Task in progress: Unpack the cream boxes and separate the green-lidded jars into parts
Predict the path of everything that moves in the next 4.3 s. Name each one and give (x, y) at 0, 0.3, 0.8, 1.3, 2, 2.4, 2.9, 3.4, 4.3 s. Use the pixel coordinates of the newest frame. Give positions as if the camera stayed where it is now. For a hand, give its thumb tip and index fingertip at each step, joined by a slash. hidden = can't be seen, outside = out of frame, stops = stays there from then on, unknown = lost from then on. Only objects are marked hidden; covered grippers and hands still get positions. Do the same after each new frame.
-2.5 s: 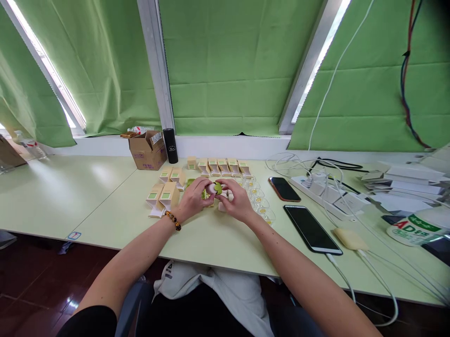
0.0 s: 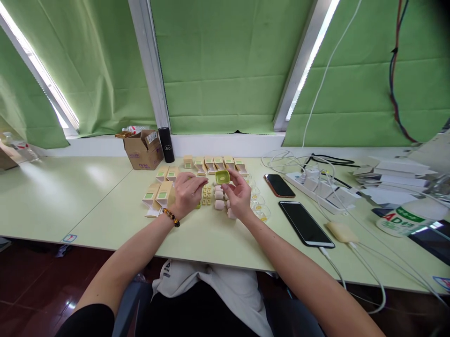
green plastic jar shell: (222, 177) (217, 182) (214, 185) (216, 185) (215, 186) (215, 187) (213, 183) (214, 186) (214, 190)
left hand: (207, 182)/(208, 182) (213, 192)/(211, 183) (210, 187)/(209, 182) (210, 187)/(212, 179) (210, 187)/(210, 186) (211, 188)/(210, 188) (210, 189)/(209, 176) (214, 191)/(214, 178) (215, 194)/(216, 183)
right hand: (222, 183)/(226, 171) (217, 189)/(224, 180) (212, 192)/(219, 181) (213, 192)/(215, 179) (214, 192)/(213, 178) (215, 192)/(212, 178) (215, 188)/(214, 173) (216, 190)/(215, 180) (219, 187)/(213, 189)

